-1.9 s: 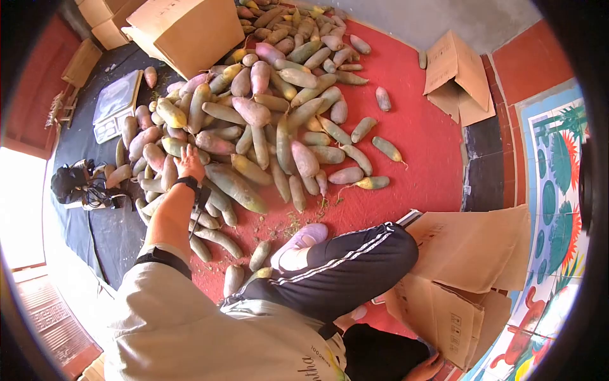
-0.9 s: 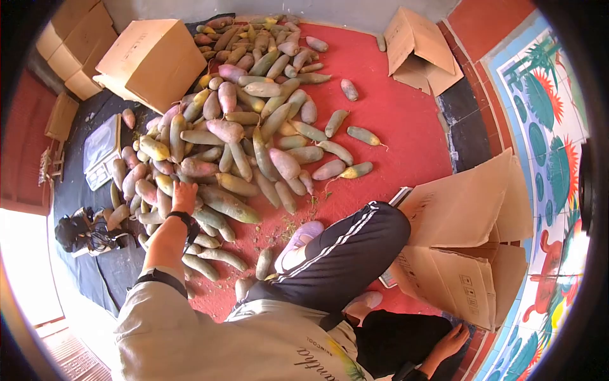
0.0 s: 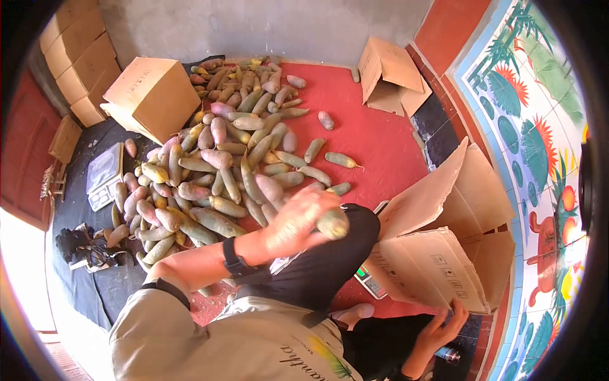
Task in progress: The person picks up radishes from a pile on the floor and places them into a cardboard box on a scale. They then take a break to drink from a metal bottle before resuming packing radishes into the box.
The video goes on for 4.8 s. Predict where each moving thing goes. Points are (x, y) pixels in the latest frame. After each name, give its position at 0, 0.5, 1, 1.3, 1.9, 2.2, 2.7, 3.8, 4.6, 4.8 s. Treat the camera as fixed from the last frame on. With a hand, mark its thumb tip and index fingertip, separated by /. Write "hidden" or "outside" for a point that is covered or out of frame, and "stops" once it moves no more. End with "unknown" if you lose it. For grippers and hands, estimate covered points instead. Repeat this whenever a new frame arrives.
green radish with yellow tip: (329, 221) (407, 287) (487, 281) (495, 270) hidden hidden hidden hidden hidden hidden
left hand: (333, 235)/(341, 206) (401, 297)/(431, 282) (408, 274)/(442, 245) (416, 252)/(448, 226) (422, 240)/(447, 222) (419, 240)/(442, 221) (321, 223)/(333, 201) (217, 221)/(214, 206) (222, 211)/(211, 196) (229, 216)/(220, 199)
right hand: (450, 309)/(460, 301) (402, 308)/(438, 290) (493, 329)/(511, 317) (506, 298)/(518, 292) (485, 271)/(484, 272) (490, 264)/(485, 274) (492, 274)/(491, 276) (482, 299)/(492, 296) (470, 319)/(477, 317) (468, 317)/(476, 314)

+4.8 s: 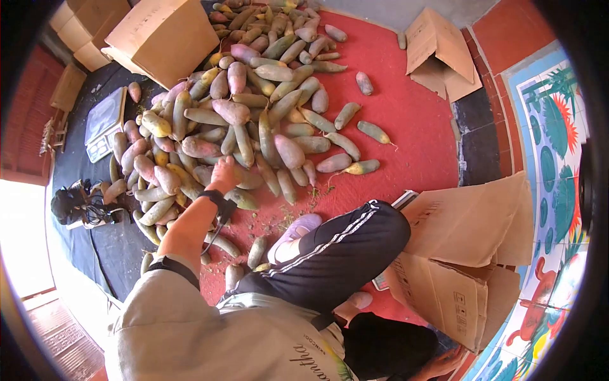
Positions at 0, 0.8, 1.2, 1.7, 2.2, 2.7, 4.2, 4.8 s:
yellowish green radish: (245, 177) (339, 181) (512, 290) hidden hidden hidden hidden hidden
left hand: (239, 181)/(230, 160) (323, 188)/(315, 160) (486, 309)/(519, 275) (484, 300)/(491, 285) (454, 303)/(473, 301) (257, 216)/(258, 211) (257, 233)/(256, 221) (188, 191)/(184, 173)
right hand: (457, 348)/(465, 347) (455, 350)/(466, 349) (462, 338)/(483, 339) (466, 337)/(475, 343) (468, 334)/(478, 339) (474, 332)/(491, 334) unknown

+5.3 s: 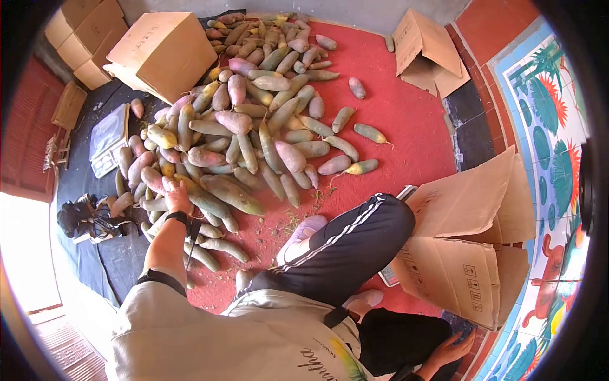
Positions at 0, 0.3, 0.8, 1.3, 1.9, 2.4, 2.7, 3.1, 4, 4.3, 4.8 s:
short pale pink radish: (171, 186) (178, 194) (200, 205) (237, 214) hidden hidden hidden hidden hidden hidden (269, 226)
left hand: (182, 200)/(180, 184) (189, 204)/(187, 191) (213, 208)/(212, 201) (239, 231)/(236, 212) (327, 186)/(329, 172) (412, 227)/(421, 192) (409, 231)/(409, 196) (426, 245)/(433, 216) (431, 247)/(441, 226) (392, 209)/(393, 191) (261, 202)/(255, 192)
right hand: (464, 334)/(476, 330) (464, 330)/(477, 327) (463, 332)/(475, 330) (464, 333)/(477, 329) (460, 336)/(471, 333) (466, 327)/(474, 325) (465, 324)/(473, 321) (464, 325)/(474, 323) (460, 331)/(471, 327) (459, 328)/(468, 324) (464, 323)/(468, 320)

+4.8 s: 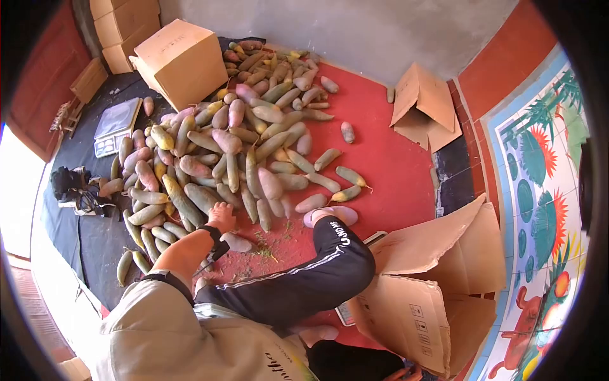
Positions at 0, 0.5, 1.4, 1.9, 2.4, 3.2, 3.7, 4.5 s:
plump pink radish: (226, 141) (226, 141) (224, 149) (202, 153) (213, 171) (237, 215) (338, 194) (467, 297)
left hand: (234, 218)/(230, 208) (229, 210)/(229, 194) (232, 184)/(232, 163) (211, 170)/(211, 153) (208, 179)/(207, 157) (224, 226)/(227, 222) (324, 209)/(317, 190) (452, 293)/(471, 270)
right hand: (413, 367)/(419, 365) (411, 360)/(420, 363) (412, 357)/(424, 361) (412, 357)/(427, 360) (412, 354)/(425, 358) (415, 359)/(419, 363) (412, 370)/(421, 368) (411, 368)/(421, 366)

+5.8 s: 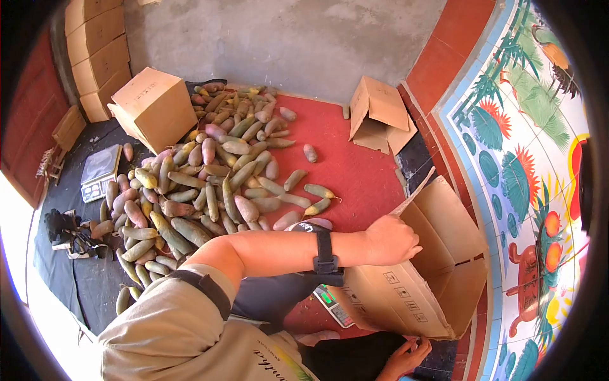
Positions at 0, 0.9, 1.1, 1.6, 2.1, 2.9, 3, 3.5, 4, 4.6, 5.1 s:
pink and green radish: (245, 208) (245, 208) (245, 208) (245, 208) (245, 208) (245, 208) (245, 208) (246, 208) (247, 228) (290, 205) (416, 216)
left hand: (414, 250)/(402, 246) (307, 214)/(310, 201) (260, 223)/(260, 214) (222, 253)/(219, 250) (226, 257)/(222, 254) (250, 227)/(244, 209) (253, 221)/(245, 204) (254, 211)/(234, 206) (251, 238)/(237, 230) (285, 211)/(286, 210) (395, 247)/(408, 197)

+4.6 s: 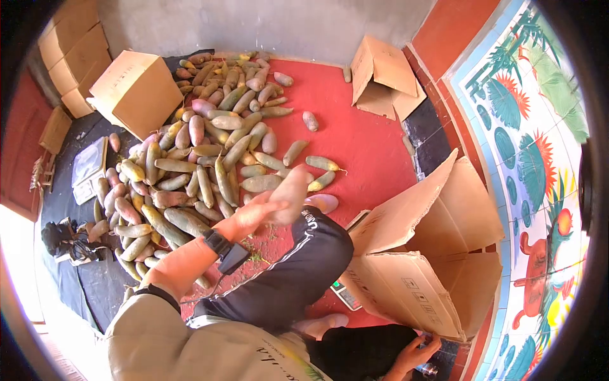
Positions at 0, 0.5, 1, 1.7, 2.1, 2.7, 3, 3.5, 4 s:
pink and green radish: (290, 193) (450, 232) (455, 276) hidden hidden hidden hidden hidden hidden
left hand: (285, 204)/(286, 198) (420, 266)/(441, 206) (446, 285)/(469, 250) (435, 282)/(430, 277) (329, 242)/(343, 226) (209, 256)/(211, 246) (206, 259)/(202, 248) (185, 254)/(170, 242) (193, 272)/(190, 261)

